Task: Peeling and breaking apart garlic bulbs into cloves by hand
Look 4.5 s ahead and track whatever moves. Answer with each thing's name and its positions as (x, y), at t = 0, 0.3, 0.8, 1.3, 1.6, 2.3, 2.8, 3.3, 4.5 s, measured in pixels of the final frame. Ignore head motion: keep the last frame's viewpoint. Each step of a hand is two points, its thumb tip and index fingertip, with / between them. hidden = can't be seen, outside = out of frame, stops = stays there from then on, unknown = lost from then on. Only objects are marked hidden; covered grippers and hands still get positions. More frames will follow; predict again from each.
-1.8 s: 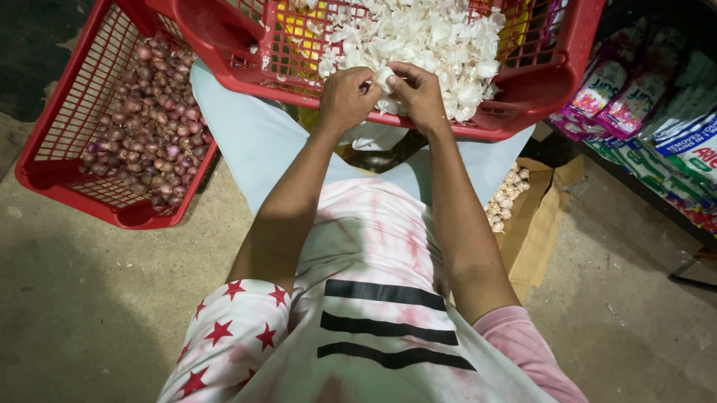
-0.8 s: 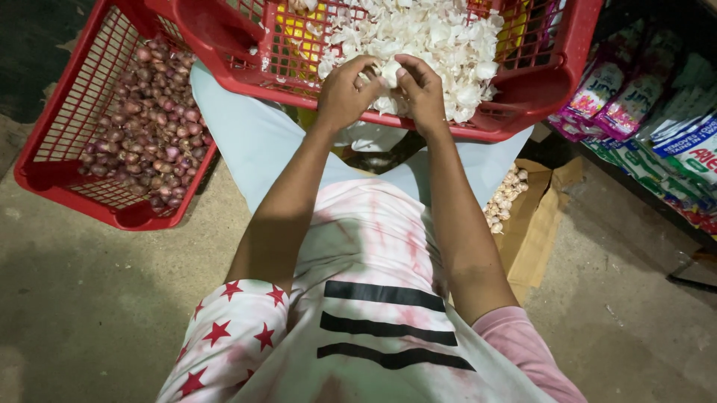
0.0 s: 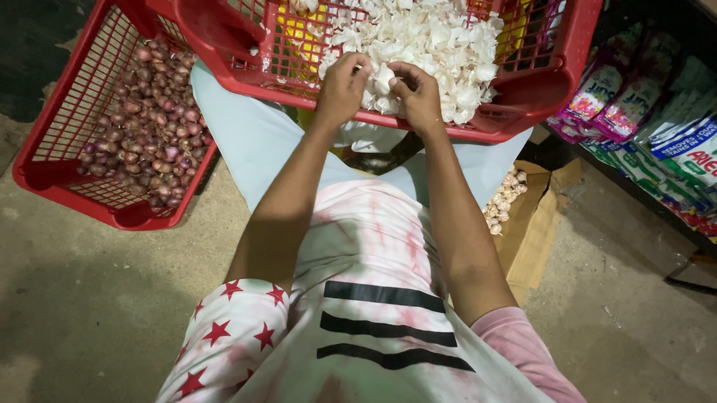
left hand: (369, 67)/(373, 72) (348, 60)/(355, 60) (376, 79)/(378, 78) (365, 69)/(367, 75) (376, 81)/(377, 83) (383, 90)/(384, 58) (388, 102)/(388, 67) (389, 102)/(387, 68) (392, 98)/(375, 72)

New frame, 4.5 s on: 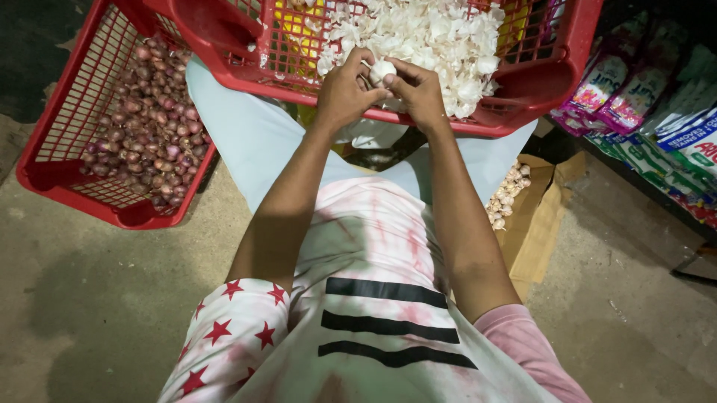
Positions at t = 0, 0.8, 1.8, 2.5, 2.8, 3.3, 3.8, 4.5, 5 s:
white garlic bulb: (382, 73) (380, 76) (386, 69) (384, 65) (379, 57) (383, 64) (382, 69) stops
left hand: (390, 94)/(372, 68) (388, 97)/(375, 71) (383, 89)/(379, 55) (377, 83)/(377, 51) (371, 76)/(372, 40) (371, 80)/(382, 44) (387, 90)/(380, 50) (387, 91)/(383, 56) (381, 89)/(385, 54)
right hand: (384, 78)/(386, 59) (386, 75)/(381, 68) (407, 62)/(400, 69) (405, 63)/(406, 68) (407, 66)/(404, 65) (398, 63)/(392, 54) (392, 68)/(390, 62) (393, 67)/(391, 84) (395, 66)/(389, 81)

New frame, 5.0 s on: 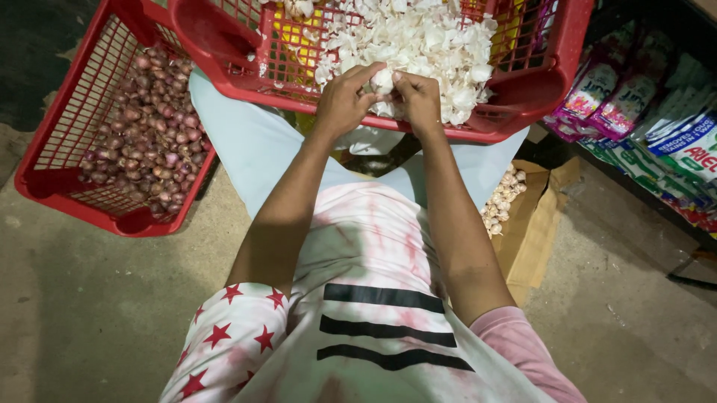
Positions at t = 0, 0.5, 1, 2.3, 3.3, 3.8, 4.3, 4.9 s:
left hand: (380, 96)/(384, 62) (376, 97)/(384, 62) (378, 98)/(379, 68) (380, 95)/(383, 71) (385, 95)/(381, 68) (383, 97)/(379, 67) (380, 90)/(380, 62) (385, 97)/(372, 74)
right hand: (394, 74)/(388, 88) (396, 73)/(395, 77) (398, 72)/(395, 79) (381, 87)/(386, 78) (392, 78)/(392, 76) (398, 75)/(397, 77) (408, 77)/(403, 76) (383, 81)/(384, 73)

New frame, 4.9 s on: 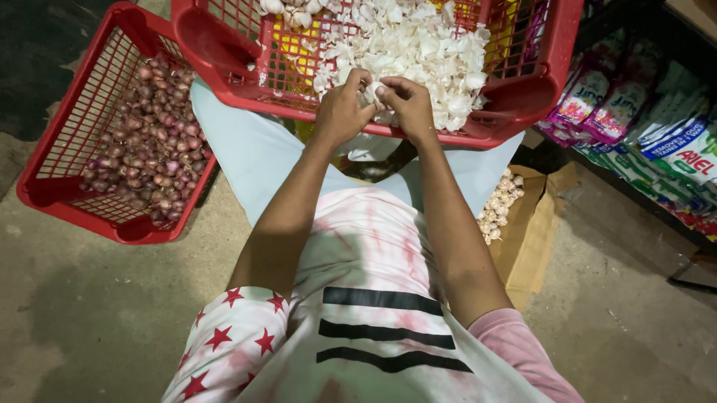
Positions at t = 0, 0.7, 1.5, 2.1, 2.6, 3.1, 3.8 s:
left hand: (381, 105)/(368, 83) (381, 107)/(369, 86) (378, 102)/(375, 75) (378, 108)/(377, 83) (374, 105)/(380, 79) (374, 107)/(380, 82) (371, 101)/(380, 74)
right hand: (379, 90)/(379, 82) (380, 91)/(376, 84) (383, 94)/(380, 76) (385, 85)/(383, 80) (393, 81)/(390, 80) (382, 88)/(384, 82) (384, 86)/(384, 72)

